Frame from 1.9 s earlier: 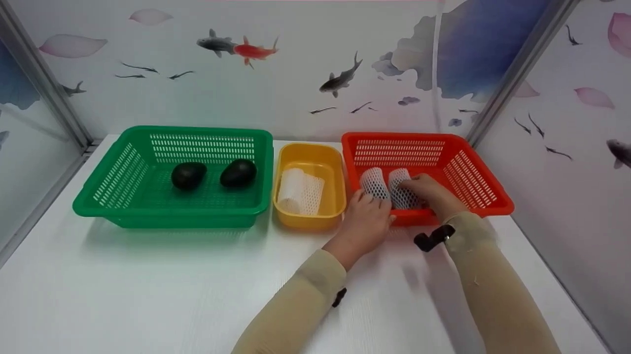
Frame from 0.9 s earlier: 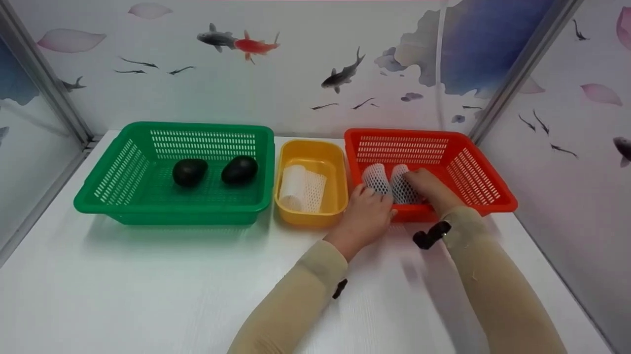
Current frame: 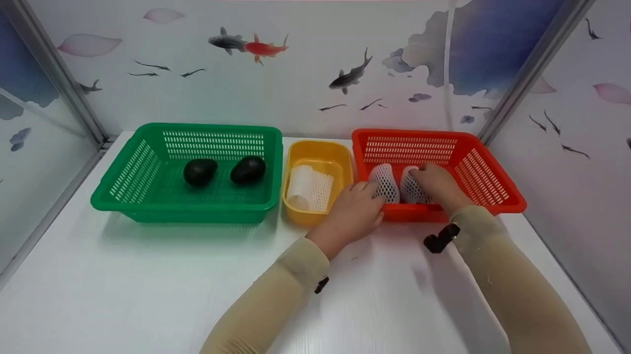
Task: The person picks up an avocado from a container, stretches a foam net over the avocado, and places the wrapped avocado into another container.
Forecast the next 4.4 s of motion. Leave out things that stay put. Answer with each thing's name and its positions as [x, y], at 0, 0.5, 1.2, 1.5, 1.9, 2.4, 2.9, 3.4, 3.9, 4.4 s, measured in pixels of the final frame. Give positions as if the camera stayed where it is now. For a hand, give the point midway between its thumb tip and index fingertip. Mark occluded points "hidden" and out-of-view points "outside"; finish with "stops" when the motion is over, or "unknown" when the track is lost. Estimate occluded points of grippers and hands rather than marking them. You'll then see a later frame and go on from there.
avocado wrapped in white foam net: [412, 186] [410, 187] [434, 186] stops
dark avocado: [248, 170] [248, 170] [248, 170] [248, 170] [248, 170] [250, 170] [253, 171] [256, 178] [255, 185] [251, 179]
left hand: [388, 210] [362, 203] [308, 180] [284, 169] [261, 169] [257, 178] [262, 177] [260, 175] [270, 186] [266, 179]
right hand: [418, 174] [408, 174] [358, 173] [326, 183] [283, 195] [265, 212] stops

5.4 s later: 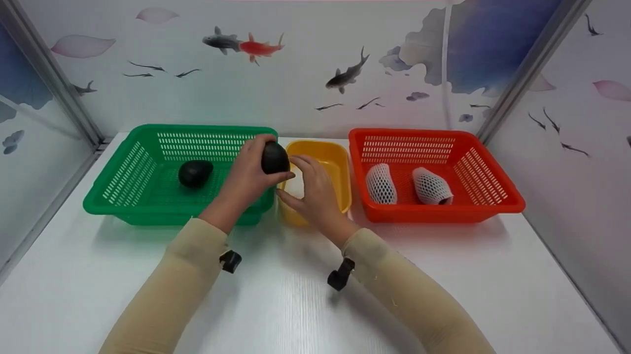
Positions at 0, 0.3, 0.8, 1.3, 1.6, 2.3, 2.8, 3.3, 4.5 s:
dark avocado: [274, 158] [285, 162] [301, 175] [304, 198] [310, 205] [316, 227] [317, 247] [313, 260] [314, 261]
left hand: [289, 158] [297, 152] [297, 153] [299, 170] [304, 184] [314, 214] [320, 245] [316, 259] [318, 263]
right hand: [289, 175] [295, 174] [303, 179] [307, 202] [312, 218] [318, 240] [322, 256] [319, 266] [324, 266]

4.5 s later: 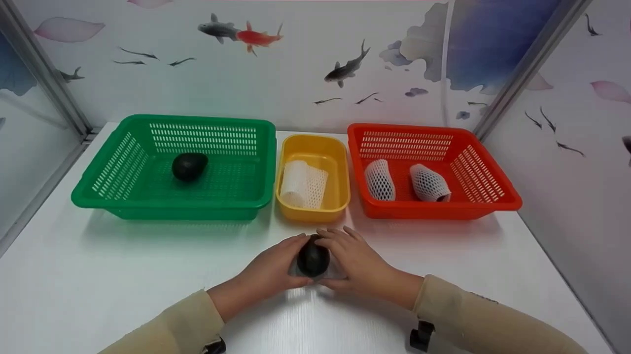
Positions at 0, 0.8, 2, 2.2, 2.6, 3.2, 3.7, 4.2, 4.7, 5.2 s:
dark avocado: [313, 257] [303, 255] [305, 264] [298, 261] stops
white foam net sleeve: [294, 183] [294, 183] [294, 183] [294, 183] [294, 183] [294, 183] [294, 183] [300, 185] [306, 188] [309, 194]
left hand: [317, 259] [312, 253] [315, 254] [311, 253] [305, 246] [298, 229] [298, 220] [300, 218] [306, 209] [311, 198]
right hand: [322, 262] [322, 259] [320, 258] [318, 258] [319, 247] [313, 220] [303, 214] [310, 205] [320, 198] [321, 196]

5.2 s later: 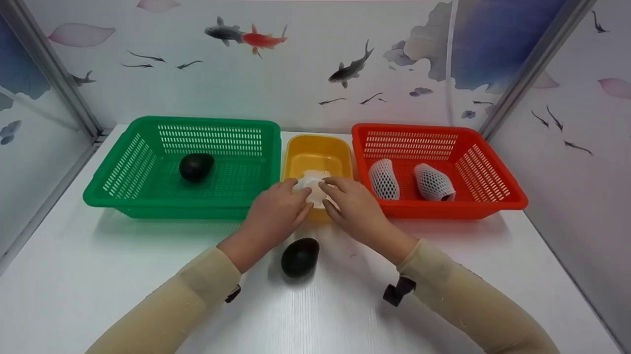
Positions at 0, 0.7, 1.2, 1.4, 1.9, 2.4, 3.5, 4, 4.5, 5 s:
white foam net sleeve: [312, 191] [313, 195] [315, 205] [314, 210] [321, 206] [321, 207] [312, 215] [311, 222] [312, 227] [317, 233]
left hand: [315, 197] [317, 199] [314, 213] [313, 218] [305, 222] [304, 222] [297, 245] [296, 253] [295, 257] [295, 259]
right hand: [325, 196] [327, 207] [326, 222] [327, 228] [328, 239] [326, 237] [325, 267] [327, 274] stops

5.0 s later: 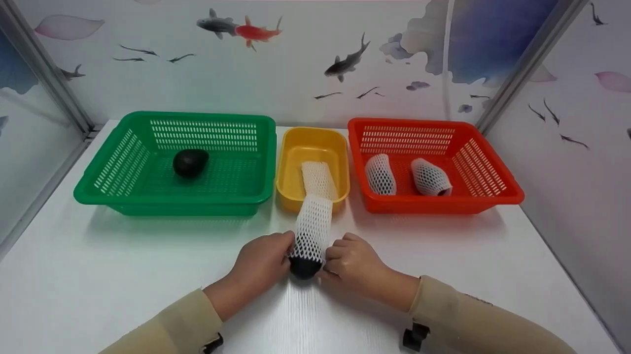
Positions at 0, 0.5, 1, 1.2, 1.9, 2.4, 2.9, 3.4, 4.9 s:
dark avocado: [306, 260] [305, 258] [308, 257] [308, 257] [305, 256] [315, 248] [314, 250] [311, 248] [311, 243]
white foam net sleeve: [313, 229] [311, 230] [313, 230] [313, 230] [299, 232] [308, 227] stops
left hand: [291, 255] [299, 264] [306, 260] [308, 259] [306, 260] [315, 252] [313, 256] [311, 254] [309, 250]
right hand: [327, 271] [325, 269] [327, 264] [326, 260] [322, 258] [327, 256] [325, 256] [324, 259] [325, 247]

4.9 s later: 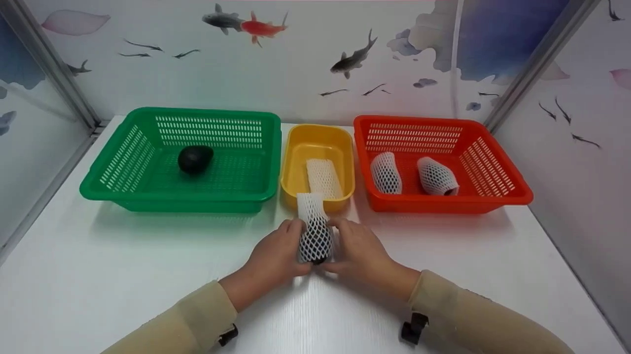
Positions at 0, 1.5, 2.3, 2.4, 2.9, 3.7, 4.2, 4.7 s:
dark avocado: [315, 241] [322, 200] [333, 186] [337, 185] [342, 180] [350, 175] [385, 173] [415, 172]
white foam net sleeve: [314, 227] [323, 192] [335, 176] [338, 175] [344, 172] [350, 168] [386, 165] [415, 164]
left hand: [313, 248] [319, 215] [334, 204] [338, 206] [323, 180] [345, 182] [383, 190] [385, 181]
right hand: [329, 246] [337, 216] [353, 185] [355, 183] [364, 180] [370, 175] [394, 171] [421, 167]

